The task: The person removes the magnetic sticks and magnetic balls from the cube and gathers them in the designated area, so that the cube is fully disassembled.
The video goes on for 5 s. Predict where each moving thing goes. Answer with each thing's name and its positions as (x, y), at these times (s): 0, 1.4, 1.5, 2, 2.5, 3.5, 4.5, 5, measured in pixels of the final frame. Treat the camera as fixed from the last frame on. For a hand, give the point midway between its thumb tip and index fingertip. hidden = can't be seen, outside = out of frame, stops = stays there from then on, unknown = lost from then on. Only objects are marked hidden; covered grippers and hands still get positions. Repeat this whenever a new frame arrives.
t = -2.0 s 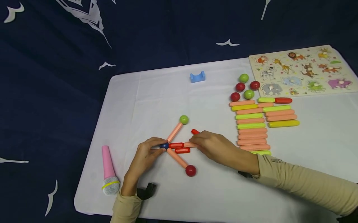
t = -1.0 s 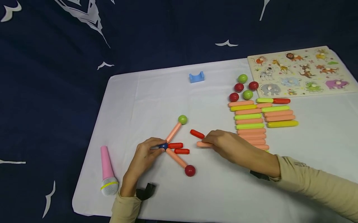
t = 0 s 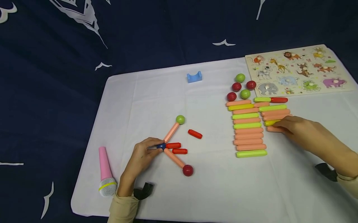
short red magnetic stick: (195, 134) (196, 133) (204, 128) (295, 94) (297, 101) stops
short red magnetic stick: (180, 151) (180, 151) (180, 151) (180, 151) (180, 151) (179, 151) (287, 96) (302, 106)
right hand: (280, 130) (203, 133) (210, 128) (300, 96) (305, 101) (188, 153) (293, 101) (311, 107)

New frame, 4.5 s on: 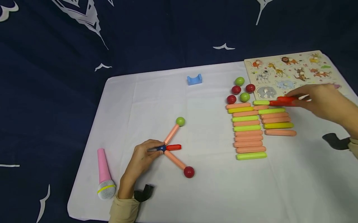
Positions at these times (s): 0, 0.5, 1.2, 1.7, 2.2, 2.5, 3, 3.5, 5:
short red magnetic stick: (286, 99) (300, 109) stops
short red magnetic stick: (174, 147) (174, 147) (174, 147) (174, 147) (185, 148) (240, 114) (315, 102) (309, 100) (309, 100)
red magnetic ball: (189, 172) (189, 172) (189, 172) (189, 172) (189, 172) (189, 172) (189, 172) (189, 172) (226, 123)
dark blue magnetic ball: (163, 148) (163, 148) (163, 147) (162, 148) (162, 148) (163, 148) (163, 149) (163, 148) (171, 157)
left hand: (168, 149) (168, 149) (168, 149) (168, 149) (167, 149) (167, 150) (167, 150) (168, 149) (176, 160)
right hand: (292, 104) (309, 110) (226, 130) (180, 149) (191, 147) (246, 117) (325, 102) (293, 100) (228, 125)

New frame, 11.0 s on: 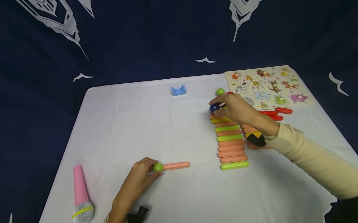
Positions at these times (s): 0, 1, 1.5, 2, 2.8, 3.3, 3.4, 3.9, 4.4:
dark blue magnetic ball: (215, 108) (212, 101) stops
long peach magnetic stick: (176, 165) (176, 165) (175, 169) (199, 165) (260, 150) (259, 149) (259, 149) (260, 150) hidden
green magnetic ball: (158, 167) (159, 167) (160, 168) (159, 166) (161, 167) (169, 148) (174, 138) (206, 91) hidden
left hand: (164, 171) (165, 171) (166, 172) (163, 169) (166, 170) (175, 149) (180, 138) (210, 92) unknown
right hand: (215, 110) (200, 115) (180, 169) (205, 166) (264, 151) stops

